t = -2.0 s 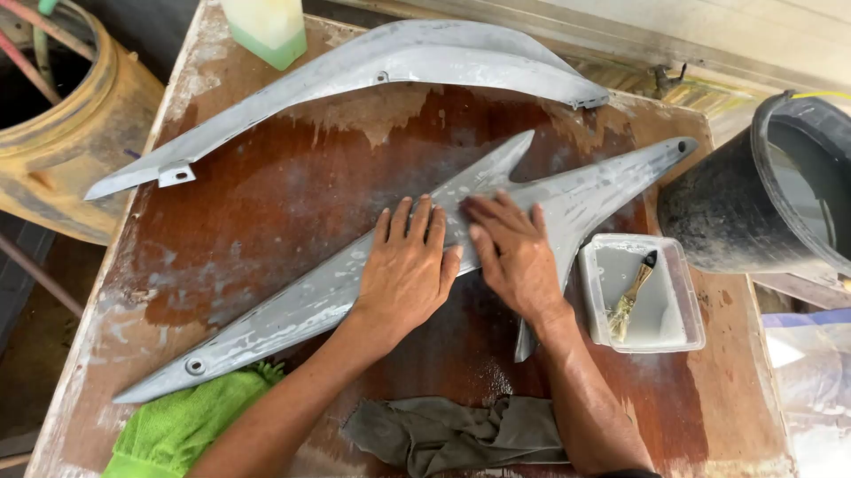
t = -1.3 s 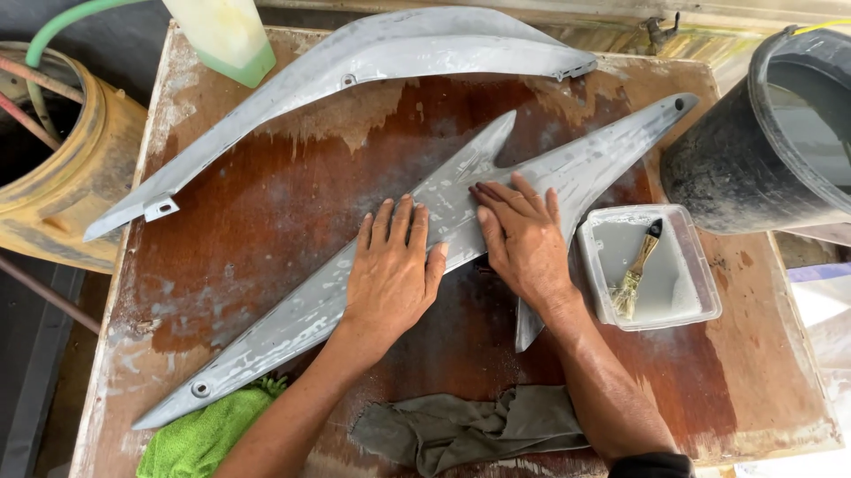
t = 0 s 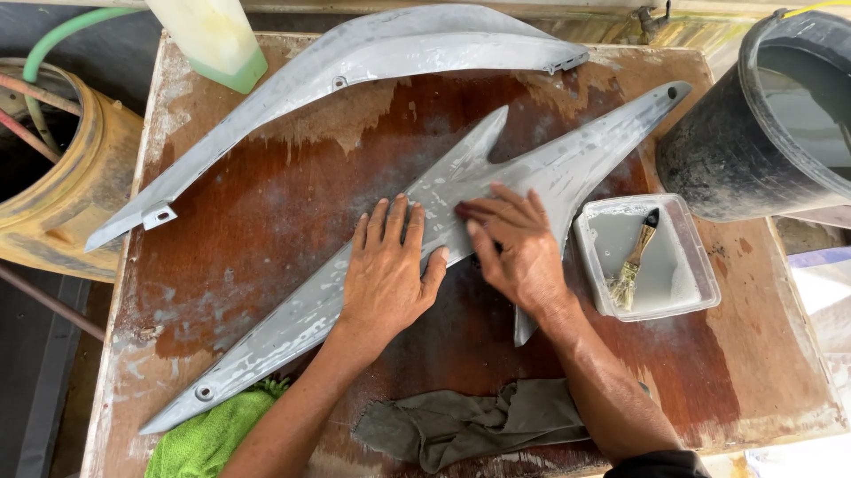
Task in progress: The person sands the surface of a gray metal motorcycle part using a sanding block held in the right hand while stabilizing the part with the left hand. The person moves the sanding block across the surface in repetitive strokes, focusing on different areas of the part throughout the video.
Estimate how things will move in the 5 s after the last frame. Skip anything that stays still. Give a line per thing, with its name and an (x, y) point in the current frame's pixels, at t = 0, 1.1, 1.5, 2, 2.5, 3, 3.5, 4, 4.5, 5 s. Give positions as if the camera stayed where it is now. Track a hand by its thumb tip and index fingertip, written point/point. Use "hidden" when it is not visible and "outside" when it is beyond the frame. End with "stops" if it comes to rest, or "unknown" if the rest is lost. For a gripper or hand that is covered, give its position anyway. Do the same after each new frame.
dark red sanding block: (468, 211) (475, 196) (456, 195) (434, 202) (432, 193) (433, 177) (459, 177) (470, 204) (470, 201) (498, 178)
left hand: (443, 250)/(417, 208) (456, 259)/(417, 211) (427, 248)/(415, 212) (429, 249)/(414, 213) (429, 248)/(414, 213) (429, 248)/(414, 213) (430, 247)/(415, 211) (438, 257)/(426, 216) (447, 270)/(430, 211) (448, 267)/(433, 209)
right hand: (469, 222)/(467, 222) (473, 214)/(467, 196) (458, 211)/(449, 198) (438, 221)/(427, 209) (436, 205)/(425, 196) (435, 194)/(423, 182) (463, 188)/(451, 180) (469, 219)/(460, 206) (475, 218)/(464, 204) (498, 198)/(491, 182)

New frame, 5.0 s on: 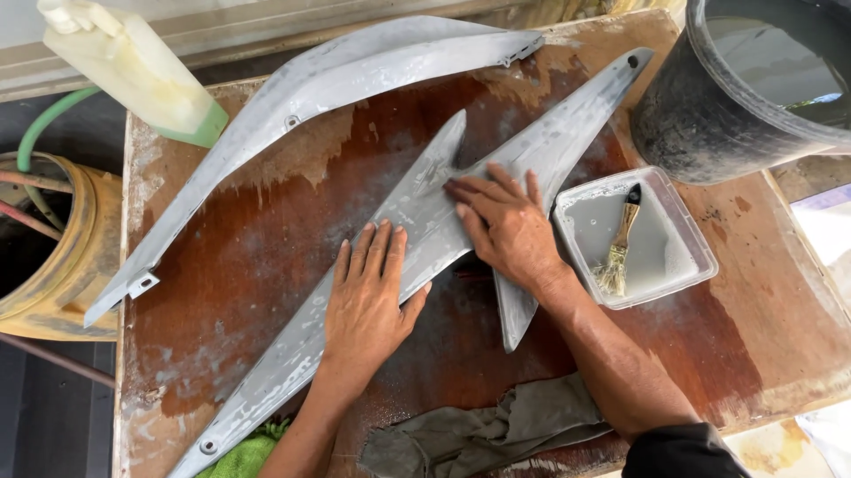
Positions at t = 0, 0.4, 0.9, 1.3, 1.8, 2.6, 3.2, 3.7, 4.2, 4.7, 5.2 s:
dark red sanding block: (456, 189) (455, 191) (450, 204) (448, 204) (444, 208) (432, 221) (402, 240) (408, 229) (426, 221) (442, 208) (442, 202)
left hand: (425, 284)/(399, 230) (424, 283)/(397, 230) (423, 285)/(398, 233) (422, 285)/(398, 232) (423, 285)/(398, 233) (428, 281)/(397, 234) (358, 252)/(357, 230) (359, 257)/(344, 241) stops
right hand: (459, 208)/(451, 193) (458, 211)/(450, 194) (452, 226)/(444, 210) (448, 223)/(441, 209) (449, 227)/(437, 212) (435, 243)/(424, 223) (408, 258)/(397, 242) (413, 249)/(402, 228) (425, 250)/(422, 216) (440, 240)/(439, 203) (435, 233)/(441, 203)

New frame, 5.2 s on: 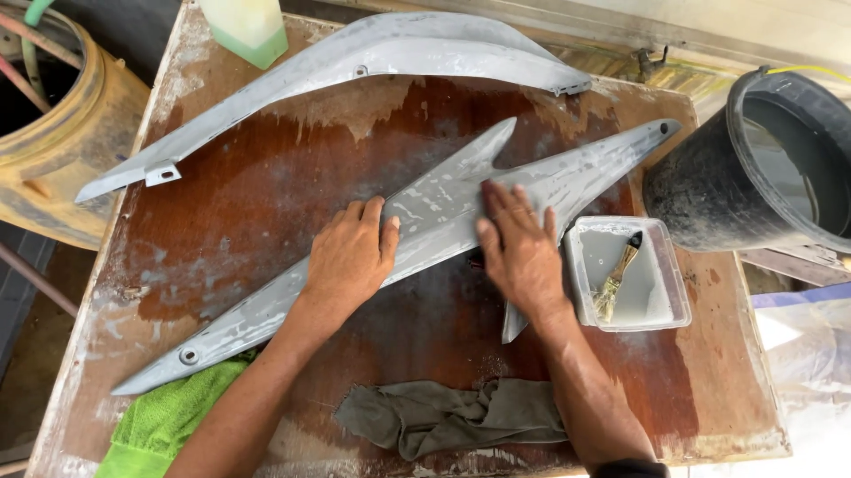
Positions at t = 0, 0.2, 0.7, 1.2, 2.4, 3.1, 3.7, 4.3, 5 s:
dark red sanding block: (489, 194) (481, 199) (483, 191) (476, 196) (475, 198) (520, 184) (492, 201) (490, 204) (465, 217)
right hand: (477, 219)/(484, 196) (467, 221)/(471, 199) (472, 210)/(472, 194) (466, 216)/(466, 198) (472, 214)/(463, 199) (519, 196)/(514, 188) (494, 212)/(481, 208) (495, 212)/(486, 214) (468, 231)/(460, 222)

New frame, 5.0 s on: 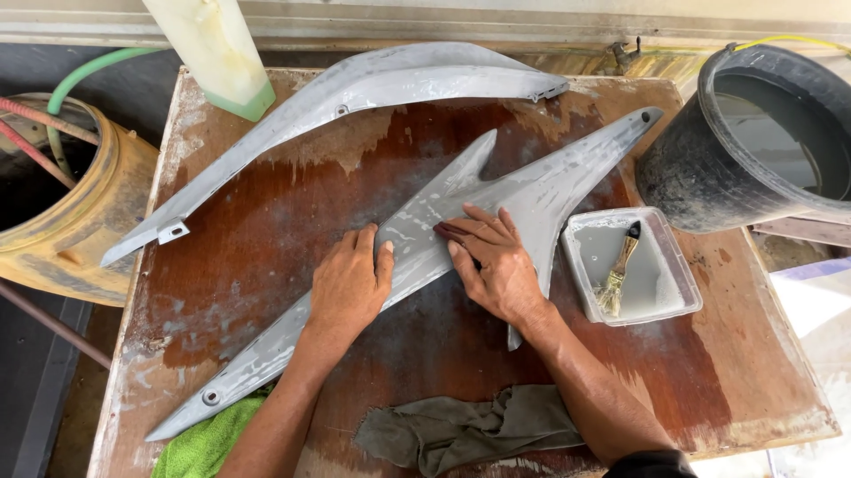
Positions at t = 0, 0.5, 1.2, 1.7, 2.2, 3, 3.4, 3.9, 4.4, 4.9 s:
dark red sanding block: (447, 231) (461, 218) (450, 229) (462, 218) (437, 238) (429, 240) (434, 230) (425, 237) (428, 228) (434, 214)
right hand: (451, 244)/(444, 237) (467, 228)/(463, 230) (454, 241)/(449, 236) (465, 230)/(458, 228) (440, 251)/(434, 243) (431, 254)/(425, 244) (436, 245)/(430, 236) (427, 251)/(421, 242) (432, 240)/(428, 234) (443, 224)/(433, 219)

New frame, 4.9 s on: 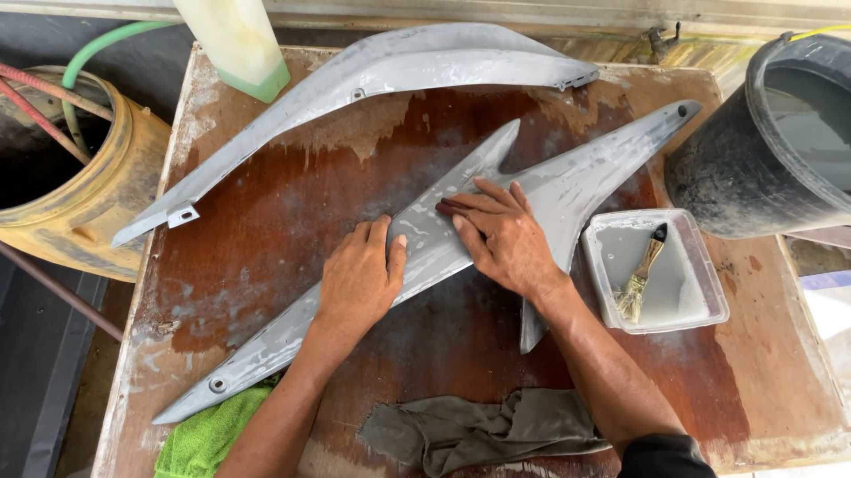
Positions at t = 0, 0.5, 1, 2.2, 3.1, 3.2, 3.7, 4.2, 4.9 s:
dark red sanding block: (448, 208) (436, 223) (437, 224) (452, 204) (421, 240) (418, 243) (404, 228) (407, 222) (414, 205)
right hand: (457, 219)/(447, 213) (443, 236)/(434, 233) (446, 234)/(438, 232) (457, 218)/(448, 212) (428, 257)/(417, 245) (427, 257)/(419, 247) (412, 241)/(404, 232) (414, 239)/(407, 230) (423, 221)/(415, 209)

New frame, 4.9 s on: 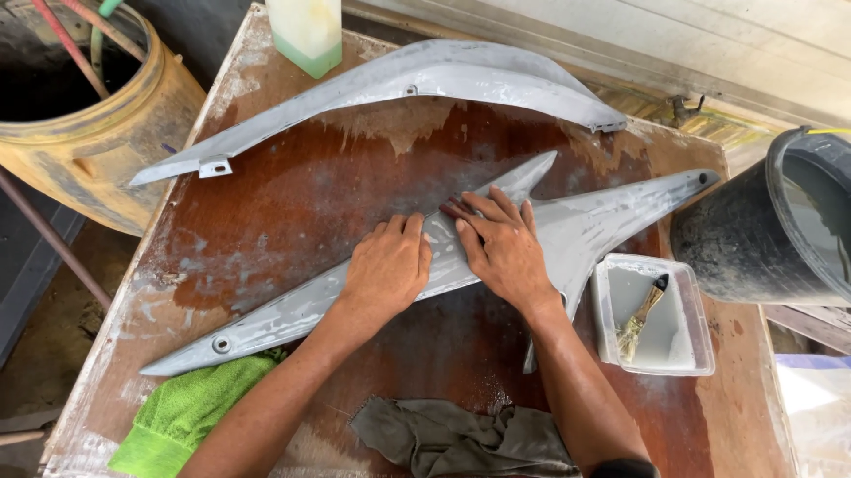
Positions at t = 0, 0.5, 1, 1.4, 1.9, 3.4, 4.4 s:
dark red sanding block: (453, 210) (455, 217) (479, 207) (460, 219) (448, 222) (463, 208) (482, 220)
right hand: (460, 226)/(452, 214) (463, 233)/(455, 225) (483, 218)/(473, 209) (464, 234)/(455, 224) (456, 238)/(446, 226) (466, 222)/(461, 213) (488, 234)/(479, 225)

